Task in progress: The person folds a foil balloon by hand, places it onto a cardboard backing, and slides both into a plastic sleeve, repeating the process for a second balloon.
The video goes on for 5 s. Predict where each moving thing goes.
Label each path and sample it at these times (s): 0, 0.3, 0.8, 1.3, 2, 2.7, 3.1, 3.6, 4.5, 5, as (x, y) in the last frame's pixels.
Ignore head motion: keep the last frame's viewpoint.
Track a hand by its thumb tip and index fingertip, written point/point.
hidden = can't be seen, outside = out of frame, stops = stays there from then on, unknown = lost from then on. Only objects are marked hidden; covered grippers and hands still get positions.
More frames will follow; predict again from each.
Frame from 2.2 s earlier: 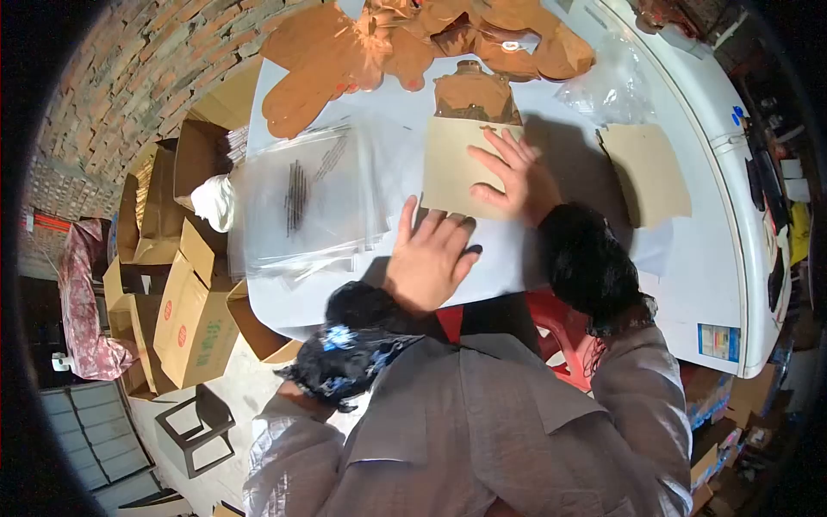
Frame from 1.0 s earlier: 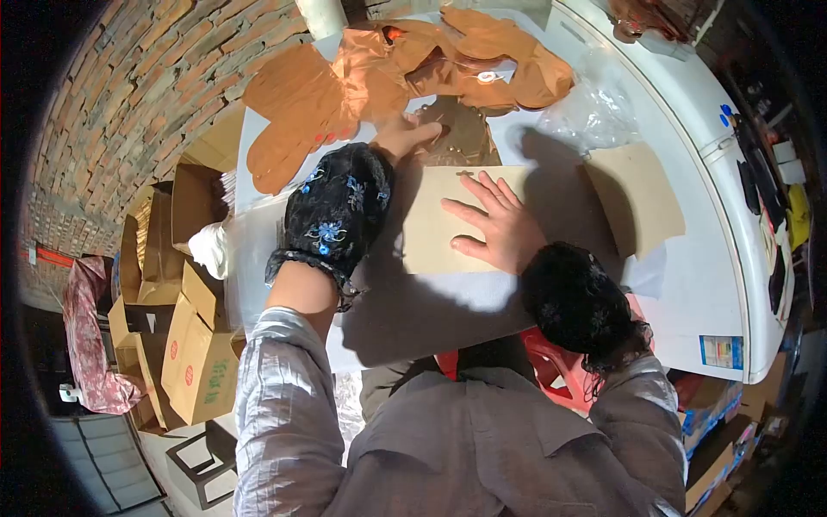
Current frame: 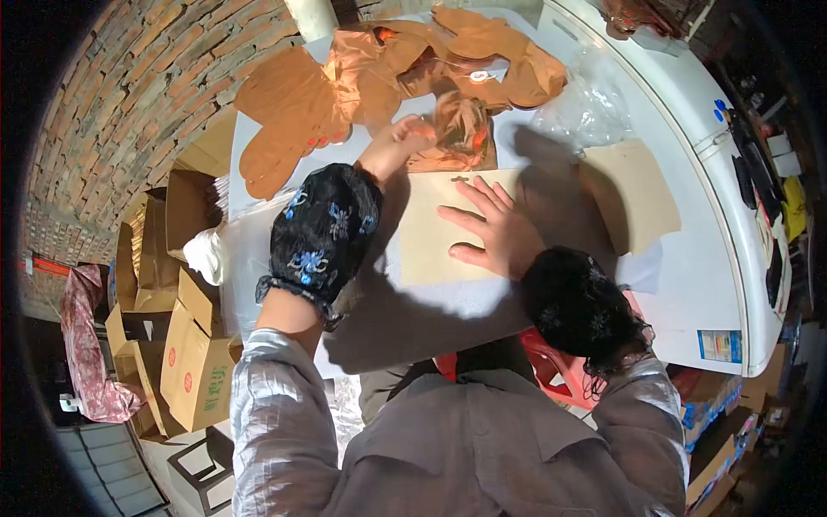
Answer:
copper foil balloon: (455, 137) (464, 193) (466, 180) (474, 184) (449, 144) (449, 141) stops
left hand: (432, 140)/(433, 137) (434, 218)/(433, 205) (479, 226)/(500, 202) (477, 168)/(487, 163) (408, 132)/(409, 146) (439, 158)/(414, 167) (429, 167)/(411, 160) (415, 172)/(405, 169) (412, 175)/(407, 171) (410, 177)/(405, 169)
right hand: (457, 251)/(445, 210) (457, 254)/(454, 217) (459, 256)/(463, 226) (454, 251)/(464, 218) (458, 252)/(447, 210) (455, 254)/(448, 212) (456, 255)/(446, 211) (457, 253)/(455, 214) (497, 181)/(507, 153) (490, 173)/(496, 162)

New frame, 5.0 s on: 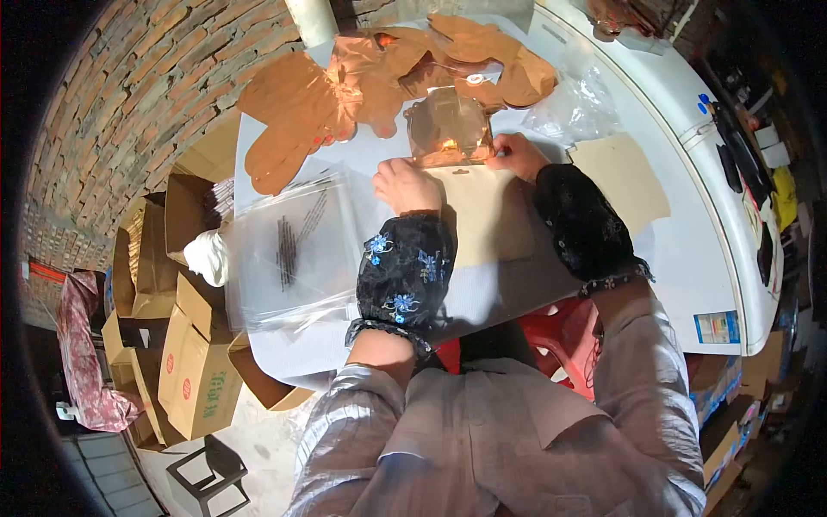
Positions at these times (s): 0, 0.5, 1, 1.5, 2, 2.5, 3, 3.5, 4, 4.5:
copper foil balloon: (450, 132) (462, 156) (463, 186) (461, 197) (474, 198) (452, 199) (445, 204) (457, 199) (442, 142) (436, 149)
beige cardboard backing card: (478, 216) (478, 216) (478, 216) (478, 216) (478, 216) (478, 216) (478, 216) (478, 216) (458, 209) (528, 191)
left hand: (414, 172)/(409, 164) (418, 171)/(414, 162) (415, 172)/(422, 174) (405, 169)/(417, 161) (465, 208)/(451, 192) (471, 216)/(456, 195) (415, 211)/(389, 182) (408, 191)/(418, 158) (401, 141)/(400, 153) (407, 181)/(393, 180)
right hand: (488, 167)/(494, 158) (495, 167)/(498, 154) (496, 167)/(492, 165) (490, 164)/(496, 167) (486, 179)/(506, 172) (470, 212)/(466, 181) (467, 221)/(466, 182) (493, 196)/(491, 162) (510, 240)/(519, 189) (595, 207)/(596, 194)

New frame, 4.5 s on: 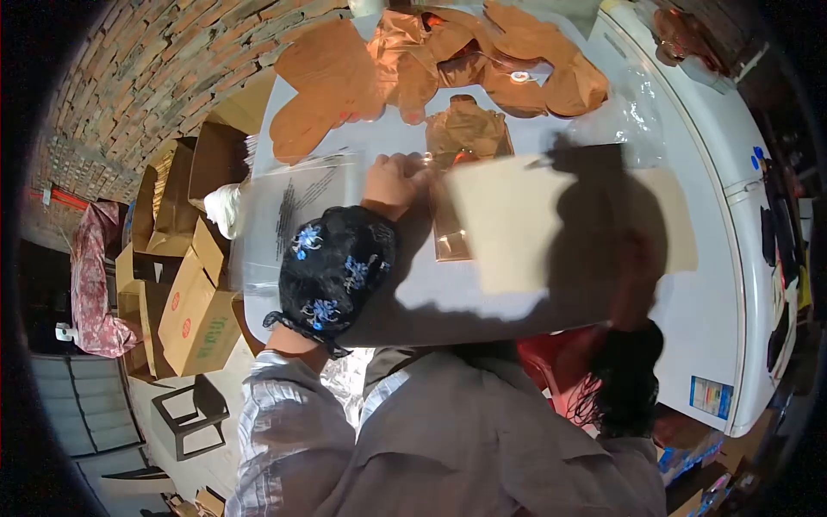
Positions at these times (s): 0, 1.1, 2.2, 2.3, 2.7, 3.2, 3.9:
copper foil balloon: (463, 145) (471, 258) (469, 262) (465, 260) (463, 259) (464, 256) (484, 243)
beige cardboard backing card: (536, 220) (652, 226) (661, 221) (657, 220) (653, 232) stops
left hand: (425, 173)/(413, 169) (441, 357)/(454, 344) (421, 332)/(437, 300) (417, 346)/(429, 315) (420, 355)/(440, 333) stops
right hand: (615, 246)/(621, 231) (695, 263)/(696, 254) (693, 258)/(694, 256) (691, 262)/(693, 259) (495, 321)/(500, 278) (490, 318)/(491, 293) (571, 272)/(567, 262)

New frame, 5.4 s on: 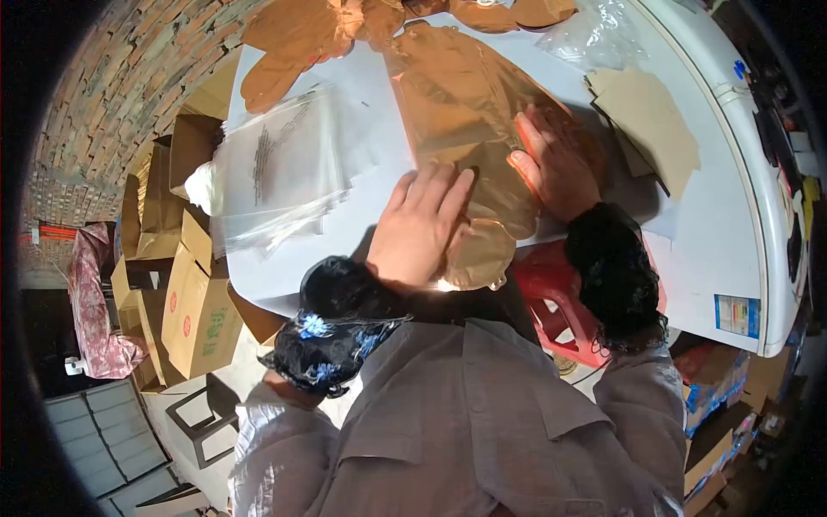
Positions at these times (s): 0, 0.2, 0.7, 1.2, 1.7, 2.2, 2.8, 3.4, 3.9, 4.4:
copper foil balloon: (476, 129) (474, 126) (449, 142) (444, 152) (453, 148) (445, 154) (443, 143) (430, 139) (443, 134) (444, 127)
left hand: (462, 222)/(472, 169) (457, 208)/(466, 180) (335, 212)/(350, 219) (358, 253)/(350, 258) (466, 278)/(470, 230) (392, 258)/(383, 247) (386, 261)/(368, 242) (305, 217)/(289, 182) (390, 54)/(377, 34) (402, 51)/(399, 29)
right hand: (517, 156)/(522, 118) (518, 154)/(521, 118) (520, 150)/(526, 122) (521, 154)/(525, 127) (521, 156)/(529, 120) (521, 152)/(528, 121) (558, 132)/(547, 113) (534, 97)/(524, 84) (473, 36)/(475, 40) (466, 36)/(466, 34)

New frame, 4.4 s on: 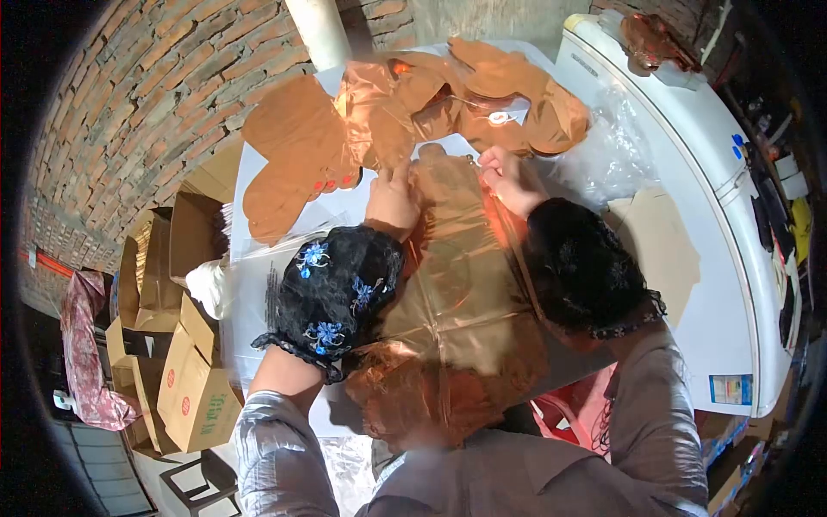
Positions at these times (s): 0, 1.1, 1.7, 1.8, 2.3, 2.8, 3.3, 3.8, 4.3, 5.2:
copper foil balloon: (459, 282) (461, 277) (462, 294) (465, 299) (499, 320) (521, 317) (511, 307) (466, 305) (468, 314) (434, 338)
left hand: (415, 191)/(411, 162) (424, 192)/(432, 173) (426, 192)/(427, 179) (427, 191)/(435, 178) (522, 409)/(536, 363) (520, 403)/(533, 362) (427, 294)/(412, 254) (430, 240)/(412, 210) (429, 242)/(410, 208) (303, 379)/(295, 350)
right hand: (481, 170)/(480, 166) (473, 159)/(479, 156) (496, 150)/(495, 149) (508, 155)/(503, 155) (579, 368)/(583, 353) (574, 368)/(582, 355) (550, 381)/(564, 357) (522, 281)/(520, 262) (512, 302)/(508, 281) (479, 343)/(479, 320)

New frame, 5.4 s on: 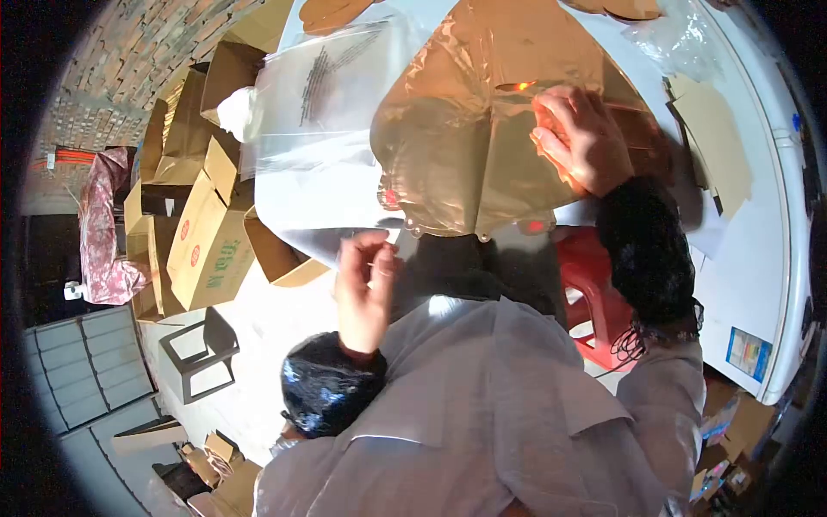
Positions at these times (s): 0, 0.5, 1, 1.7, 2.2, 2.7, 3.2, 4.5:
copper foil balloon: (494, 103) (496, 103) (488, 104) (504, 98) (509, 88) (509, 87) (512, 86) (506, 78)
left hand: (389, 252)/(385, 241) (382, 212)/(360, 181) (389, 227)/(374, 202) (479, 221)/(460, 204) (532, 217)/(539, 181) (534, 229)/(550, 179) (546, 232)/(557, 181) (395, 154)/(360, 133)
right hand: (546, 131)/(545, 100) (543, 135)/(544, 101) (542, 132)/(544, 105) (546, 134)/(545, 102) (553, 132)/(547, 97) (549, 138)/(550, 100) (565, 117)/(557, 92) (534, 198)/(534, 137)

